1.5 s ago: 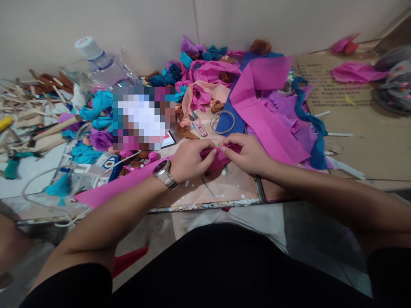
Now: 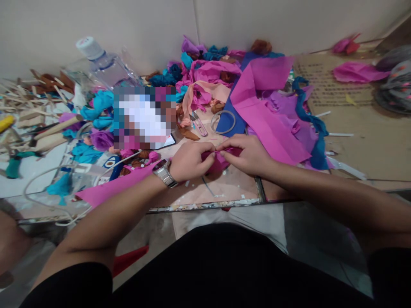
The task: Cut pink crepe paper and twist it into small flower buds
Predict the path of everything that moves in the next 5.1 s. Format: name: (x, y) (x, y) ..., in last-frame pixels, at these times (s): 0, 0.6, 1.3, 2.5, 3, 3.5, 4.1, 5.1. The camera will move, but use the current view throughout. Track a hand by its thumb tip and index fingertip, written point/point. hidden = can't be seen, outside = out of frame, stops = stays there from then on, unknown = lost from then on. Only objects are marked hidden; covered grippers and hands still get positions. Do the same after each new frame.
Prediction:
long pink crepe paper strip: (216, 163) (204, 172) (205, 170) (205, 170) (205, 170) (216, 162) (221, 162) (216, 155)
left hand: (214, 156)/(214, 159) (212, 153)/(212, 163) (209, 155)/(215, 161) (217, 148)/(213, 159) (216, 151)/(214, 159) (218, 151)/(217, 152) (218, 153)/(219, 152) (203, 148)/(209, 146)
right hand: (223, 153)/(216, 152) (220, 153)/(216, 156) (223, 153)/(216, 155) (219, 150)/(218, 152) (219, 152)/(219, 153) (221, 150)/(219, 151) (224, 150)/(223, 153) (227, 147)/(225, 148)

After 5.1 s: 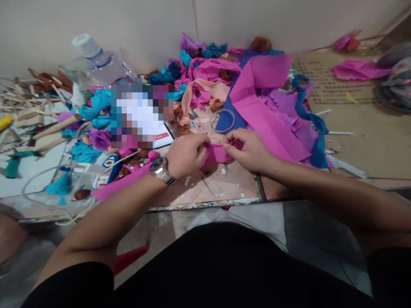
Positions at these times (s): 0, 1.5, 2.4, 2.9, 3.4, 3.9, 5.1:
long pink crepe paper strip: (216, 154) (208, 169) (216, 161) (217, 161) (205, 169) (205, 170) (216, 162)
left hand: (202, 147)/(209, 145) (213, 154)/(216, 158) (207, 153)/(207, 153) (212, 155)/(211, 155) (207, 155)/(215, 158) (213, 150)/(207, 160) (218, 153)/(219, 154)
right hand: (226, 146)/(224, 147) (220, 152)/(218, 154) (222, 151)/(221, 153) (218, 152)/(217, 153) (219, 153)/(215, 153) (219, 152)/(218, 154) (221, 151)/(221, 154)

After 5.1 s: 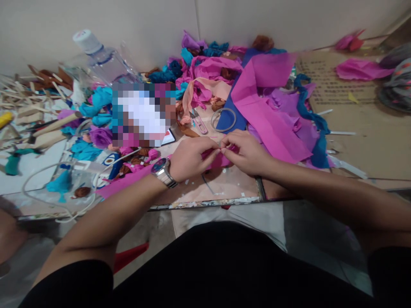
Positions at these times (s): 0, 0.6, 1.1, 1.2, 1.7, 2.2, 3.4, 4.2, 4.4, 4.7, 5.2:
long pink crepe paper strip: (217, 161) (218, 160) (218, 160) (218, 160) (206, 168) (204, 170) (219, 158) (215, 163) (208, 169) (199, 175) (196, 175)
left hand: (218, 151)/(219, 153) (215, 150)/(218, 150) (216, 151)/(215, 152) (217, 152)/(215, 154) (210, 153)/(214, 158) (218, 149)/(214, 157) (217, 152)/(216, 151) (216, 152)/(217, 154) (216, 152)/(217, 156) (218, 154)/(216, 161) (219, 151)/(214, 158)

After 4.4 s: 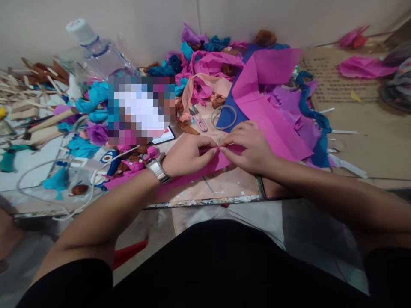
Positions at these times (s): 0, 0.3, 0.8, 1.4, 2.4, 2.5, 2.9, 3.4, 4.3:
long pink crepe paper strip: (208, 167) (199, 173) (196, 174) (209, 164) (217, 158) (217, 159) (204, 169) (198, 172) (214, 162)

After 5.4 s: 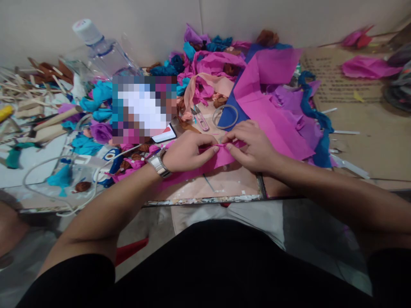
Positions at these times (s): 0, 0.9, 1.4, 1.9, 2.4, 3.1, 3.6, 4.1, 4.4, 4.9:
long pink crepe paper strip: (211, 164) (196, 173) (201, 171) (219, 155) (219, 156) (202, 171) (195, 174) (194, 174) (197, 174) (211, 163)
left hand: (219, 149)/(214, 154) (218, 153)/(213, 160) (221, 148)/(218, 153) (217, 146)/(218, 145) (220, 147)/(219, 148) (220, 152)/(212, 158) (219, 154)/(216, 159) (221, 149)/(216, 156) (217, 149)/(218, 150) (215, 147)/(216, 148)
right hand: (226, 144)/(225, 147) (221, 150)/(220, 152) (222, 147)/(221, 149) (224, 145)/(225, 147) (224, 146)/(225, 147) (222, 147)/(222, 150) (221, 150)/(219, 153) (222, 149)/(220, 151) (222, 147)/(222, 149) (224, 146)/(224, 150)

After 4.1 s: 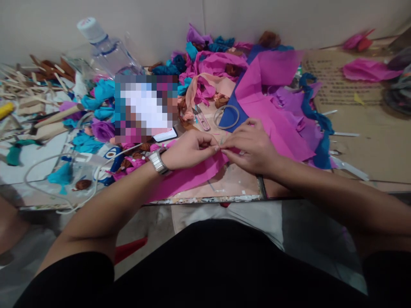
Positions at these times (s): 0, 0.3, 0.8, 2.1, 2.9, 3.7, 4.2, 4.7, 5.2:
long pink crepe paper strip: (195, 174) (198, 174) (212, 163) (194, 174) (193, 174) (199, 173) (216, 162) (210, 165) (201, 171)
left hand: (223, 149)/(217, 156) (219, 149)/(219, 150) (216, 147)/(217, 148) (222, 152)/(220, 155) (223, 148)/(219, 153) (218, 150)/(218, 151) (220, 151)/(221, 149) (224, 150)/(220, 152) (225, 153)/(217, 158)
right hand: (223, 149)/(221, 151) (223, 147)/(223, 149) (225, 146)/(226, 150) (225, 146)/(223, 147) (223, 147)/(222, 149) (223, 148)/(224, 151) (228, 150)/(228, 152) (228, 146)/(230, 150) (226, 150)/(226, 151)

